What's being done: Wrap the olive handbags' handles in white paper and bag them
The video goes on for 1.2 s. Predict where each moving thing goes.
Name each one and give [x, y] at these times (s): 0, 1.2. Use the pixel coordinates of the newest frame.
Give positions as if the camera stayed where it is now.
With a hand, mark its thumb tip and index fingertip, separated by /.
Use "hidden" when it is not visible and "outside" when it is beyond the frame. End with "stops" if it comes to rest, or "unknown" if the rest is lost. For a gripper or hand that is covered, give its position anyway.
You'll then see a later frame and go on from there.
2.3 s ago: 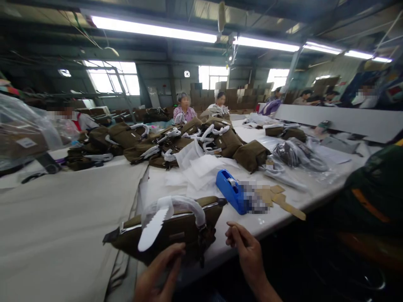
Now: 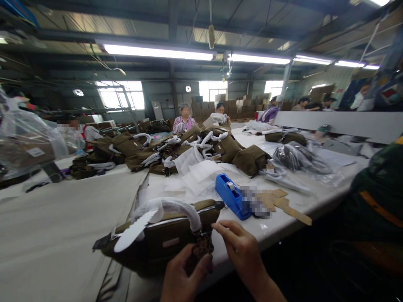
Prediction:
left hand: [211, 254]/[208, 257] [194, 242]/[192, 233]

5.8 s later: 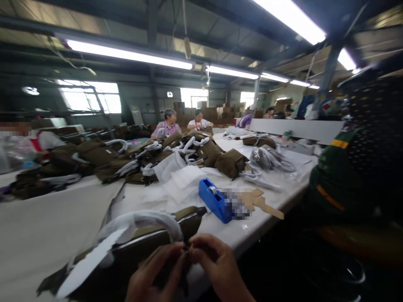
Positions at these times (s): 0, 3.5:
left hand: [183, 263]/[182, 251] [175, 270]/[185, 282]
right hand: [190, 254]/[188, 250] [259, 248]/[254, 245]

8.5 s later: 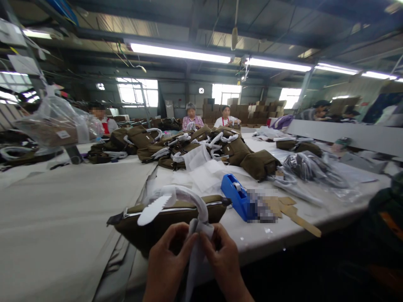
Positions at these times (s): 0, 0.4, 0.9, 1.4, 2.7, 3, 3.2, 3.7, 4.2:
clear tape strip: hidden hidden hidden hidden hidden [255, 209] [255, 215] [216, 243] [202, 226]
left hand: [196, 235]/[189, 231] [192, 243]/[195, 234] [181, 238]/[183, 231] [203, 242]/[206, 239] unknown
right hand: [201, 235]/[205, 241] [201, 238]/[203, 245] [202, 231]/[202, 239] [201, 232]/[203, 237] [256, 194]/[255, 195] [255, 209]/[254, 212] [257, 212]/[257, 217] [218, 246]/[216, 254] [202, 227]/[206, 239]

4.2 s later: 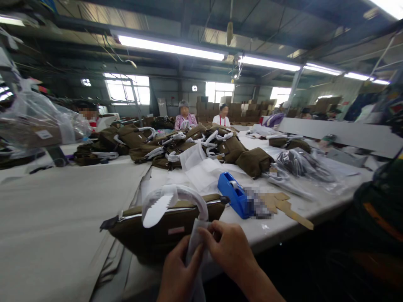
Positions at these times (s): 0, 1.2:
right hand: [202, 229]/[206, 241] [211, 228]/[206, 220]

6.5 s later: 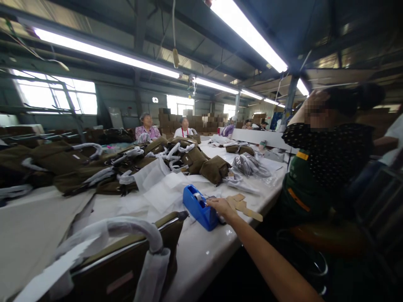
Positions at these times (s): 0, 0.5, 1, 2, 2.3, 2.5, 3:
clear tape strip: hidden [211, 208] [203, 250] outside outside outside outside
right hand: [205, 199]/[207, 204] [214, 206]/[213, 211] [203, 251]/[204, 259] outside [166, 298]/outside outside outside

